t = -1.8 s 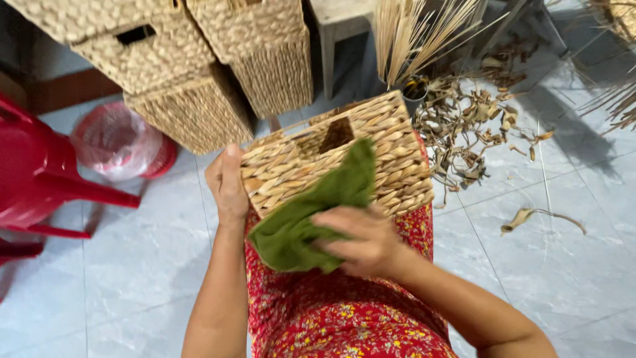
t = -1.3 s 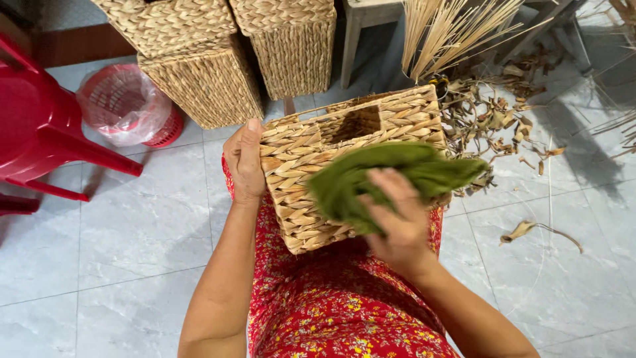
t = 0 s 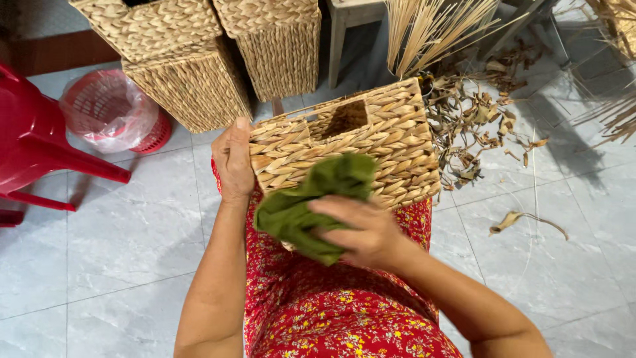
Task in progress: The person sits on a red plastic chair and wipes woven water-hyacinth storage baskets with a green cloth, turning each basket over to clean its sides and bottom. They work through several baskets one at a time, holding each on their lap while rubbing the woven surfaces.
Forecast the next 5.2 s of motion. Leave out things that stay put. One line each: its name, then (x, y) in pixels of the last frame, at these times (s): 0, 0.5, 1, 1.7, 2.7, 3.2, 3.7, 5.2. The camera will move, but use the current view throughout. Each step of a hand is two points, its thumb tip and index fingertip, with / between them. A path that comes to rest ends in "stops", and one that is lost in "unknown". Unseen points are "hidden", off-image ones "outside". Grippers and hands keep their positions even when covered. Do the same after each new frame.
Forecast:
green cloth: (316, 207) (391, 180) (332, 191) (293, 187) (271, 195) (400, 147) (299, 220) (413, 175)
left hand: (240, 123)/(245, 149) (240, 122)/(250, 147) (241, 124)/(247, 149) (232, 124)/(246, 147) (230, 125)/(250, 149) (240, 125)/(256, 146) (228, 121)/(247, 144) (334, 108)/(329, 80)
right hand: (325, 247)/(330, 234) (364, 219)/(370, 208) (341, 216)/(338, 204) (291, 236)/(267, 215) (266, 248)/(249, 234) (413, 177)/(410, 157) (298, 271)/(288, 263) (432, 179)/(442, 164)

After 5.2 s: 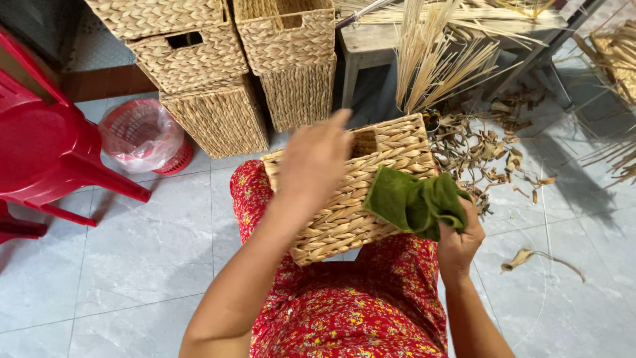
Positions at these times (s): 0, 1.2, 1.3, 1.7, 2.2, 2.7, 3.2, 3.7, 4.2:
woven water-hyacinth basket: (353, 187) (353, 180) (347, 178) (335, 173) stops
green cloth: (419, 203) (486, 176) (472, 174) (454, 157) (263, 183) (387, 150) (279, 154) (387, 155) (276, 188)
left hand: (346, 136)/(343, 112) (228, 111)/(237, 139) (233, 121)/(240, 144) (247, 130)/(250, 142) (250, 141)/(257, 149) (257, 139)/(257, 150) (251, 138)/(255, 145) (253, 138)/(257, 147) (246, 137)/(252, 143)
right hand: (438, 207)/(447, 193) (489, 178)/(474, 160) (474, 177)/(458, 164) (455, 161)/(458, 149) (286, 216)/(273, 191) (391, 177)/(393, 157) (286, 188)/(275, 166) (381, 189)/(374, 170) (296, 230)/(278, 207)

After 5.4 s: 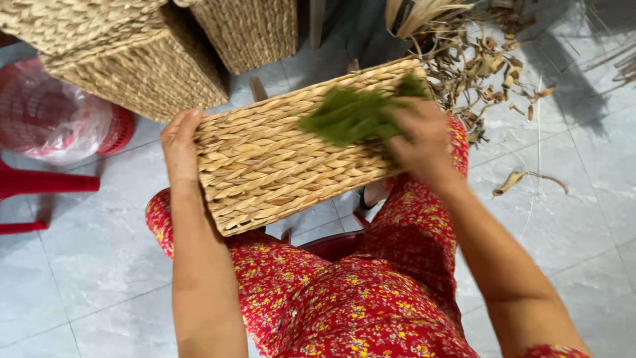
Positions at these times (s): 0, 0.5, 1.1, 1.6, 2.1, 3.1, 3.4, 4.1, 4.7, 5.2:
woven water-hyacinth basket: (318, 147) (323, 141) (321, 143) (320, 137) (316, 142) (321, 143) (316, 143) (297, 146) stops
green cloth: (366, 114) (277, 138) (420, 89) (233, 191) (430, 131) (364, 150) (390, 131) (328, 122) (318, 114) (320, 107)
left hand: (195, 110)/(205, 113) (199, 107)/(207, 117) (201, 106)/(210, 112) (186, 106)/(197, 109) (188, 108)/(200, 114) (198, 114)/(204, 108) (216, 122)/(215, 105) (191, 117)/(195, 104) stops
right hand: (386, 130)/(386, 111) (268, 189)/(253, 166) (441, 124)/(430, 105) (252, 252)/(231, 241) (438, 169)/(434, 158) (384, 182)/(377, 173) (386, 160)/(384, 144) (307, 161)/(304, 146) (267, 168)/(261, 155) (292, 157)/(288, 135)

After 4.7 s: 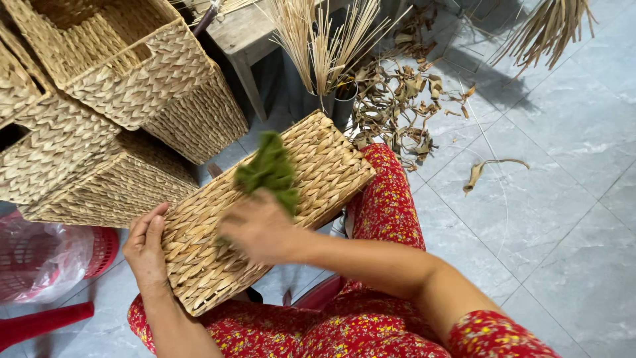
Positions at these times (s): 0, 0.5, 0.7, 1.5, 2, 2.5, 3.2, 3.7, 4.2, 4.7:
woven water-hyacinth basket: (263, 211) (266, 210) (266, 212) (263, 208) (253, 212) (251, 204) (261, 215) (266, 208) (282, 202) (283, 197)
green cloth: (266, 179) (266, 173) (321, 133) (212, 200) (321, 135) (201, 246) (298, 164) (191, 238) (313, 148) (196, 235)
left hand: (161, 217)/(162, 206) (162, 215)/(164, 205) (164, 216)/(165, 205) (157, 215)/(160, 205) (150, 215)/(152, 205) (140, 220)/(145, 208) (155, 217)/(157, 207) (152, 218)/(155, 206) (169, 215)/(173, 205) (168, 224)/(172, 207)
right hand: (236, 240)/(226, 231) (255, 222)/(246, 205) (299, 172)/(294, 156) (223, 234)/(206, 227) (312, 167)/(298, 151) (204, 302)/(181, 291) (284, 197)/(280, 181) (211, 283)/(193, 272) (330, 165)/(326, 146) (223, 271)/(201, 254)

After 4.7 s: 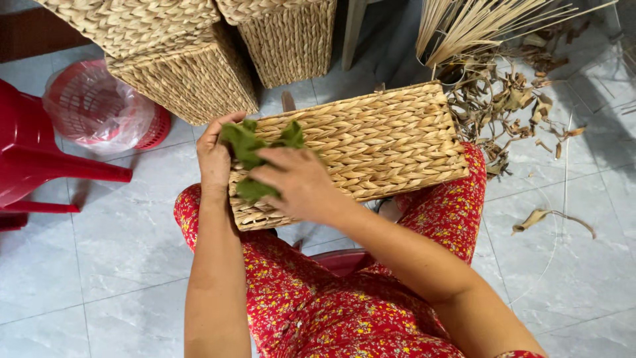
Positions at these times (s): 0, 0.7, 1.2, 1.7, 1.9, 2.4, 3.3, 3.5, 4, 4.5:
woven water-hyacinth basket: (346, 154) (343, 158) (344, 157) (339, 158) (334, 159) (331, 150) (336, 151) (334, 150) (338, 147) (341, 147)
green cloth: (258, 154) (372, 142) (291, 182) (447, 145) (463, 152) (475, 94) (264, 140) (316, 115) (309, 154) (362, 168)
left hand: (231, 132)/(241, 117) (233, 123)/(239, 117) (229, 123)/(236, 115) (218, 126)/(216, 112) (213, 166)/(226, 152) (173, 161)/(203, 129) (216, 122)/(225, 113) (220, 123)/(230, 116) (220, 120)/(231, 109) (223, 123)/(234, 113)
right hand: (268, 199)/(256, 174) (351, 183)/(355, 161) (305, 225)/(301, 212) (460, 179)/(470, 160) (459, 184)/(475, 158) (462, 94)/(474, 76) (263, 187)/(248, 162) (332, 150)/(326, 128) (314, 195)/(299, 183) (365, 189)/(372, 180)

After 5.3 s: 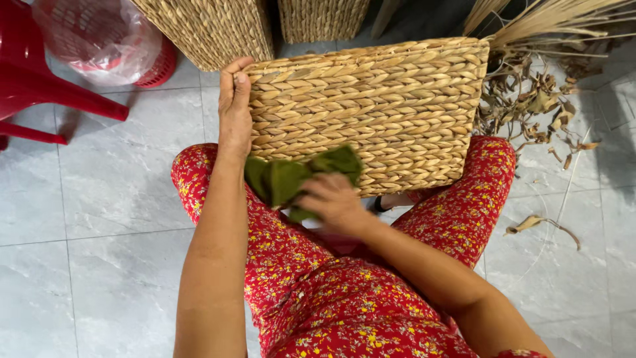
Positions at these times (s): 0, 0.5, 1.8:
green cloth: (298, 179) (412, 154) (297, 94)
right hand: (312, 213)/(301, 200) (377, 170)/(387, 153) (272, 146)/(255, 115)

